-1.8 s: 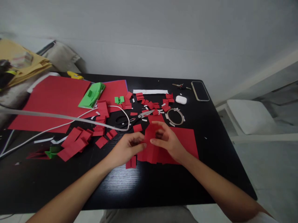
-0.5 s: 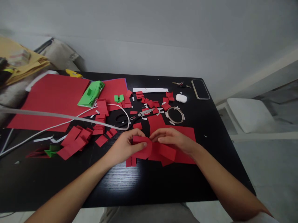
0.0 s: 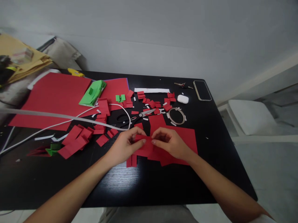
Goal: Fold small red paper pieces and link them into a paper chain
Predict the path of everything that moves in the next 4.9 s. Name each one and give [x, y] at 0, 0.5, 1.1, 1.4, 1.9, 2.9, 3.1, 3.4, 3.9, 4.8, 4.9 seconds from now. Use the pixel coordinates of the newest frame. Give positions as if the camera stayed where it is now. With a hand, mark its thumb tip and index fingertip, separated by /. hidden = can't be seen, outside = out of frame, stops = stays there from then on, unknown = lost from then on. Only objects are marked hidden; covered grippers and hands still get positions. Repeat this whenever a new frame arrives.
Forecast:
red paper strip: [149, 147] [150, 148] [155, 155] [154, 153] [149, 145] [146, 147] [146, 146] [148, 144] [146, 146] stops
left hand: [147, 140]/[145, 139] [144, 136]/[145, 138] [144, 137]/[147, 141] [142, 138]/[146, 135] [150, 143]/[148, 139] [144, 136]/[142, 140] [144, 135]/[141, 139] [143, 131]/[140, 136] [151, 140]/[147, 141] [147, 145]/[148, 142] [146, 144]/[147, 142]
right hand: [151, 142]/[152, 140] [152, 143]/[151, 140] [150, 142]/[151, 149] [148, 144]/[149, 148] [149, 143]/[149, 145] [150, 144]/[149, 146] [150, 143]/[150, 146] [150, 141]/[151, 143] [150, 143]/[152, 137] [149, 142]/[150, 140] [149, 141]/[150, 140]

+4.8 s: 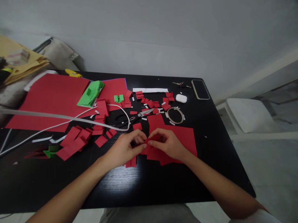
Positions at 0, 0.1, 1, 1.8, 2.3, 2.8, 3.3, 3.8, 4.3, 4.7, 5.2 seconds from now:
red paper strip: [146, 147] [146, 146] [146, 145] [142, 143] [147, 151] [148, 154] [149, 152] [150, 153] [149, 155] stops
left hand: [146, 145]/[147, 142] [145, 144]/[146, 142] [140, 145]/[143, 144] [144, 135]/[142, 137] [147, 140]/[142, 140] [144, 138]/[146, 139] [141, 140]/[148, 143] [146, 138]/[147, 138] [145, 140]/[147, 139] stops

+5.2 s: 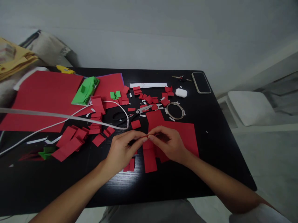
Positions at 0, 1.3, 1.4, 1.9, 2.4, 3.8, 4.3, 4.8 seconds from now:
red paper strip: [149, 154] [148, 153] [149, 152] [149, 152] [149, 150] [144, 143] [146, 135] [146, 138]
left hand: [145, 139]/[147, 138] [144, 137]/[146, 138] [145, 137]/[146, 138] [143, 135]/[146, 137] [143, 134]/[143, 140] [141, 129]/[144, 129] [141, 132]/[143, 126] [139, 130]/[143, 124]
right hand: [148, 136]/[147, 137] [149, 136]/[148, 137] [149, 136]/[148, 136] [148, 136]/[147, 136] [149, 133]/[150, 134] [148, 142]/[151, 135] [152, 135]/[152, 131] [149, 146]/[149, 136]

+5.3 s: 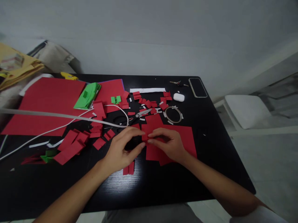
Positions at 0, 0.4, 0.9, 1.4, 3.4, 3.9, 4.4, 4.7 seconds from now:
red paper strip: [146, 135] [146, 135] [146, 135] [145, 135] [150, 129] [150, 130] [148, 134] [147, 134]
white cable: [84, 113] [84, 113] [84, 113] [84, 113] hidden hidden [9, 151] [9, 151]
right hand: [147, 142]/[148, 138] [147, 143]/[147, 138] [147, 140]/[148, 136] [147, 139]/[148, 136] [151, 132]/[153, 133] [150, 133]/[152, 134] [149, 135]/[151, 134] [147, 139]/[149, 137]

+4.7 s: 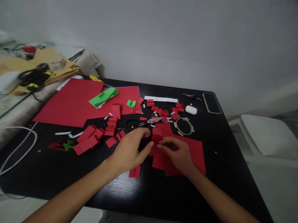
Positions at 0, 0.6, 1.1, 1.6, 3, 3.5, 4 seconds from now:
left hand: [149, 143]/[149, 136] [151, 145]/[151, 140] [151, 144]/[150, 142] [154, 142]/[149, 139] [153, 143]/[153, 139] [152, 143]/[153, 140] [154, 145]/[153, 142]

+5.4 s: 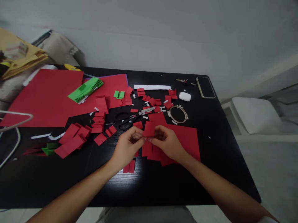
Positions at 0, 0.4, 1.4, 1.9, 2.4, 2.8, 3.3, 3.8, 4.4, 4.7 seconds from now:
left hand: [148, 139]/[145, 137] [148, 138]/[144, 137] [150, 140]/[145, 138] [150, 142]/[145, 135] [149, 140]/[140, 131] [148, 140]/[140, 131] [146, 137]/[143, 134] [147, 138]/[145, 134] stops
right hand: [147, 140]/[149, 134] [148, 140]/[150, 132] [148, 143]/[151, 133] [148, 144]/[150, 134] [149, 141]/[155, 133] [149, 140]/[160, 134] [149, 138]/[155, 135] [150, 140]/[150, 136] [151, 139]/[153, 133] [150, 139]/[151, 134]

